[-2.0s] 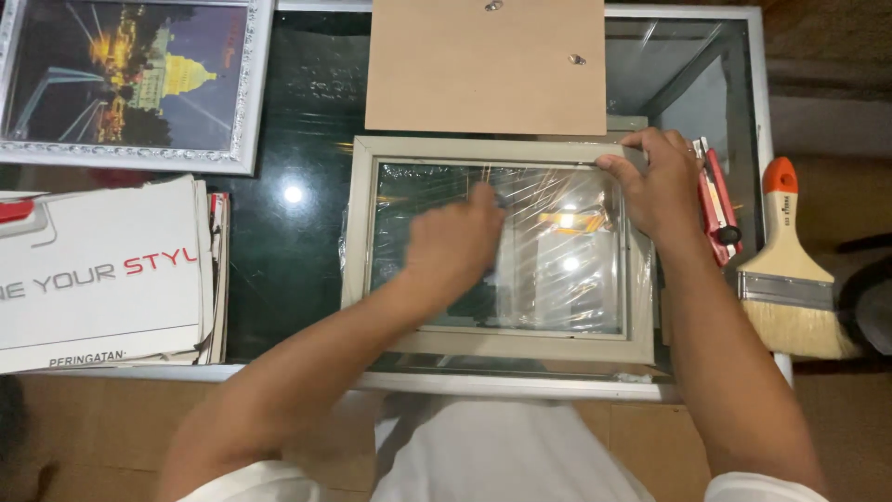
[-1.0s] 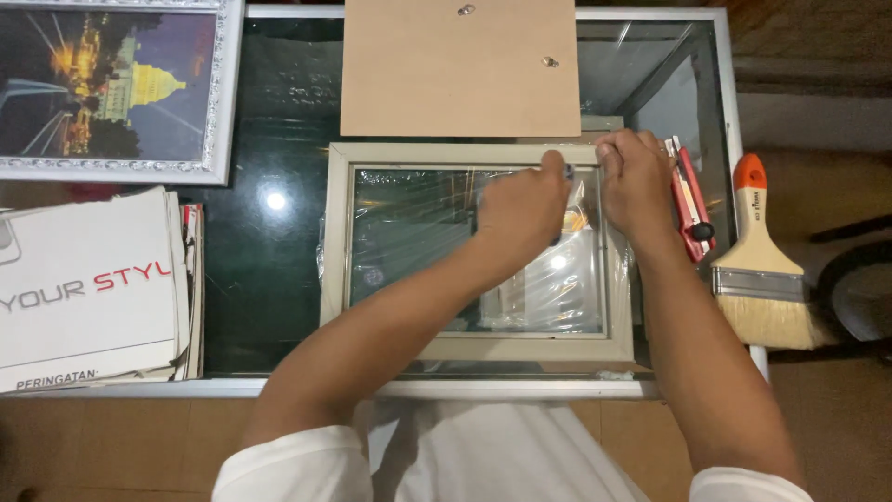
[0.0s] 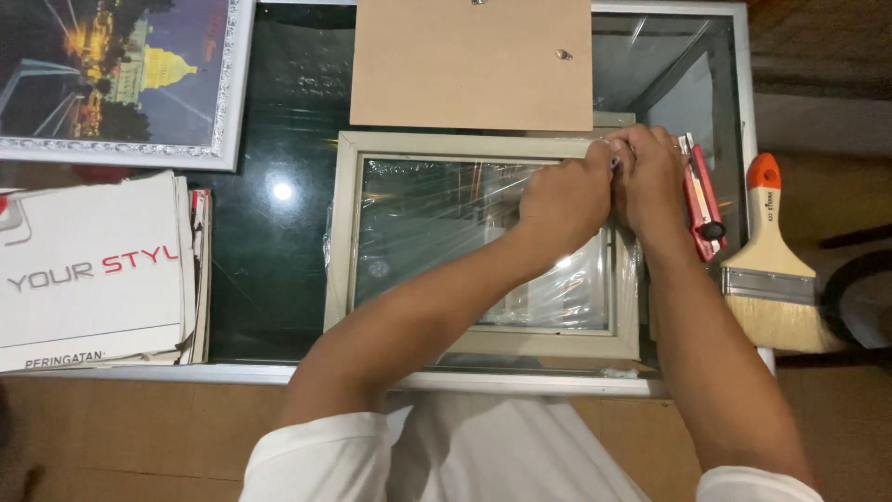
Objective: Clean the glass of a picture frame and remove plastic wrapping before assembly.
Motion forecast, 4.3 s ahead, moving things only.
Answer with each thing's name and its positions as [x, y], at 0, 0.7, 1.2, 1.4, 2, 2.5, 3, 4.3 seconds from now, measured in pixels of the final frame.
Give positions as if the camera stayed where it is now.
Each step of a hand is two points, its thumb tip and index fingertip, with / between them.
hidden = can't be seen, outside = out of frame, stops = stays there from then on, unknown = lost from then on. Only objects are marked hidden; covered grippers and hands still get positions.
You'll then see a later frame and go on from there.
blue cleaning cloth: [612, 173] [465, 177] [603, 200] [577, 188] [553, 217] [515, 190] [498, 182] [364, 311]
left hand: [598, 176]/[589, 173] [464, 182]/[445, 181] [604, 195]/[583, 193] [581, 168]/[557, 164] [538, 203]/[478, 112] [368, 124]/[355, 129] [367, 125]/[349, 129] [367, 123]/[353, 135]
right hand: [611, 142]/[608, 143] [614, 144]/[610, 144] [614, 141]/[613, 141] [633, 131]/[655, 98] [576, 206]/[562, 181] [510, 206]/[525, 188] [489, 205]/[508, 176] [386, 318]/[367, 314]

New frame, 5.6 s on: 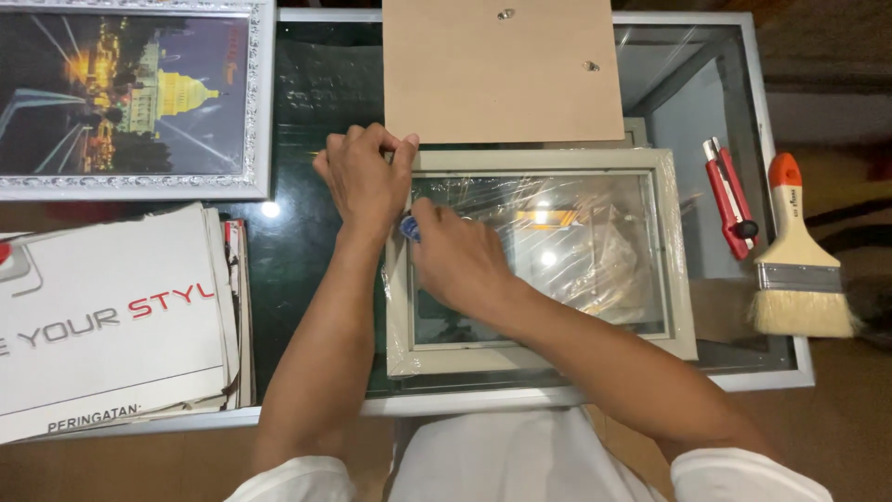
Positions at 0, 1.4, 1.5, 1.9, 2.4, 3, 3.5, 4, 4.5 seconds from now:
blue cleaning cloth: [411, 227] [432, 257] [415, 258] [655, 276] [480, 237] [415, 226] [638, 198] [416, 191] [449, 287]
right hand: [423, 245]/[427, 225] [443, 276]/[442, 252] [428, 278]/[429, 254] [647, 285]/[668, 269] [485, 254]/[489, 231] [430, 243]/[430, 219] [630, 207]/[649, 194] [438, 202]/[422, 178] [473, 303]/[452, 278]

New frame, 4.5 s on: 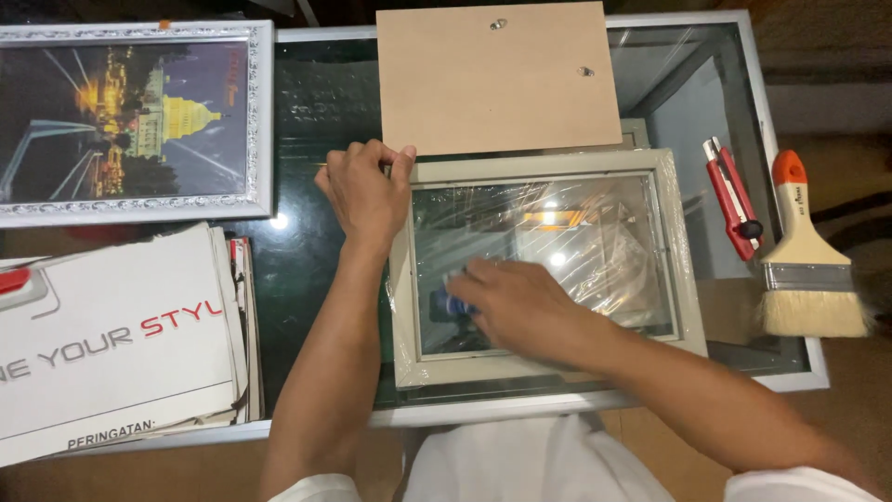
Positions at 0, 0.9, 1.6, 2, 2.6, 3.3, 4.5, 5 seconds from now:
blue cleaning cloth: [454, 300] [637, 196] [630, 225] [478, 221] [631, 208] [632, 207] [638, 210] [546, 214]
right hand: [478, 315]/[457, 291] [642, 210]/[653, 198] [627, 235]/[641, 220] [488, 239]/[494, 219] [634, 213]/[642, 186] [630, 210]/[634, 187] [636, 209]/[638, 193] [542, 227]/[544, 202]

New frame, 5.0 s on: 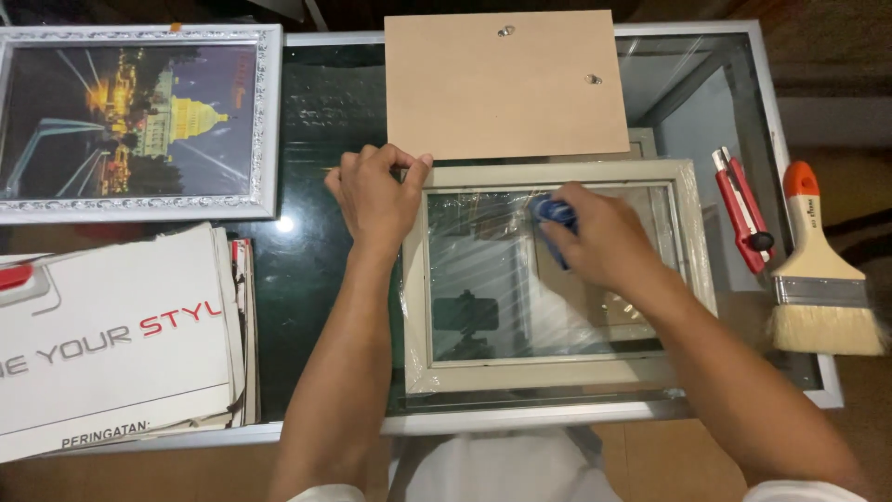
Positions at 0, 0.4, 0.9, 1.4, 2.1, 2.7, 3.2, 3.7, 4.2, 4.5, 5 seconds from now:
blue cleaning cloth: [553, 222] [476, 232] [605, 218] [532, 237] [442, 248] [628, 217] [465, 216] [612, 211] [444, 251] [517, 341] [565, 288]
right hand: [548, 234]/[552, 209] [480, 252]/[481, 226] [597, 224]/[609, 203] [532, 252]/[541, 233] [449, 266]/[455, 242] [620, 231]/[633, 219] [473, 235]/[470, 211] [606, 226]/[616, 212] [472, 255]/[449, 244] [546, 358]/[512, 328] [561, 301]/[563, 282]

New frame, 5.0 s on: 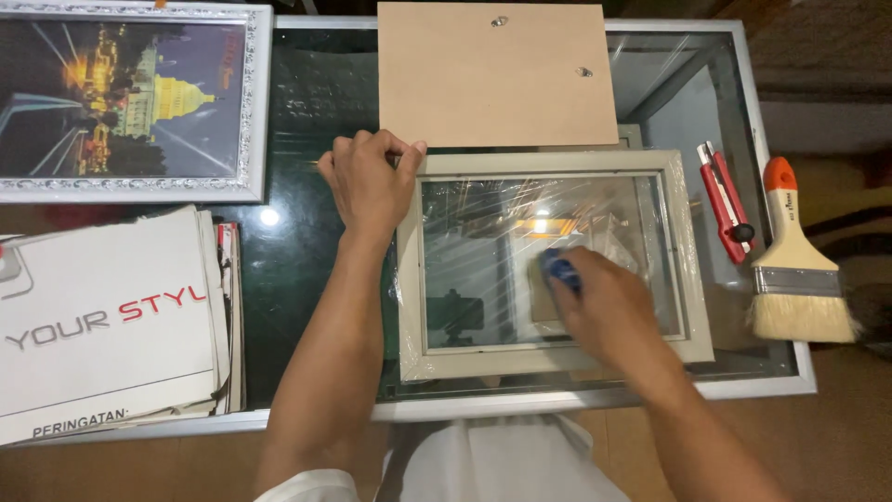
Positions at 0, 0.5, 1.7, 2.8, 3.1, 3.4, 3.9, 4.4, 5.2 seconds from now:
blue cleaning cloth: [557, 273] [617, 267] [469, 210] [432, 189] [439, 268] [440, 327] [532, 198] [649, 206] [652, 217]
right hand: [554, 286]/[556, 267] [613, 277]/[620, 260] [471, 224]/[472, 208] [449, 203]/[440, 188] [462, 281]/[447, 265] [468, 332]/[447, 315] [538, 212]/[542, 194] [658, 214]/[653, 182] [643, 249]/[659, 189]

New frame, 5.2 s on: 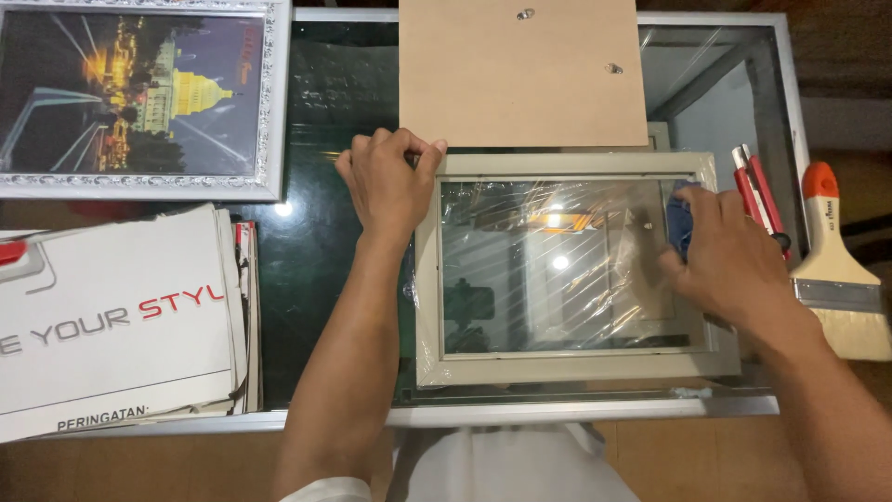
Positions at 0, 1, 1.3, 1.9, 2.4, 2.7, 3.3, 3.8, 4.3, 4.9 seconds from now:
blue cleaning cloth: [680, 219] [677, 275] [608, 257] [436, 202] [687, 209] [478, 215] [650, 225] [585, 246] [463, 251] [647, 265]
right hand: [669, 253]/[689, 190] [676, 297]/[672, 263] [604, 292]/[608, 249] [454, 224]/[446, 192] [691, 234]/[692, 206] [479, 253]/[478, 212] [645, 260]/[658, 223] [591, 274]/[585, 235] [473, 281]/[465, 253] [638, 291]/[652, 252]

